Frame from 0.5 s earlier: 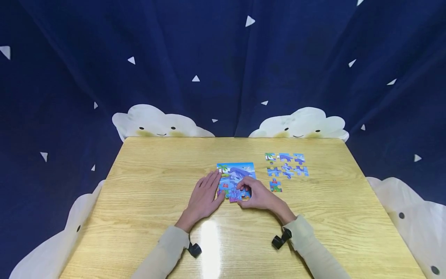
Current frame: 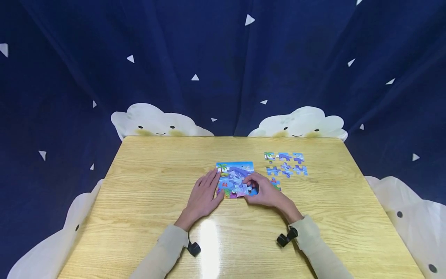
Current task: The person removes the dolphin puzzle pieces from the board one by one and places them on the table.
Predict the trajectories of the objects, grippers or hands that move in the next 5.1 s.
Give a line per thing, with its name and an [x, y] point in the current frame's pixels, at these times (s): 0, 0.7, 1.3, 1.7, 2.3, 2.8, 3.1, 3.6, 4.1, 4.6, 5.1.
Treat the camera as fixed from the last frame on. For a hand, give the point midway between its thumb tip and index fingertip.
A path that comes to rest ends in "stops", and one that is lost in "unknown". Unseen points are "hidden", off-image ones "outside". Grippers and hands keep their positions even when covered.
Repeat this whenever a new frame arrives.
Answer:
blue and purple puzzle piece: [241, 190] [254, 187] [267, 185] [277, 184] [288, 184] [291, 185] stops
right hand: [246, 191] [258, 189] [273, 186] [281, 185] [292, 185] [295, 186] [295, 187] [293, 187] [281, 185] [260, 188] [246, 189]

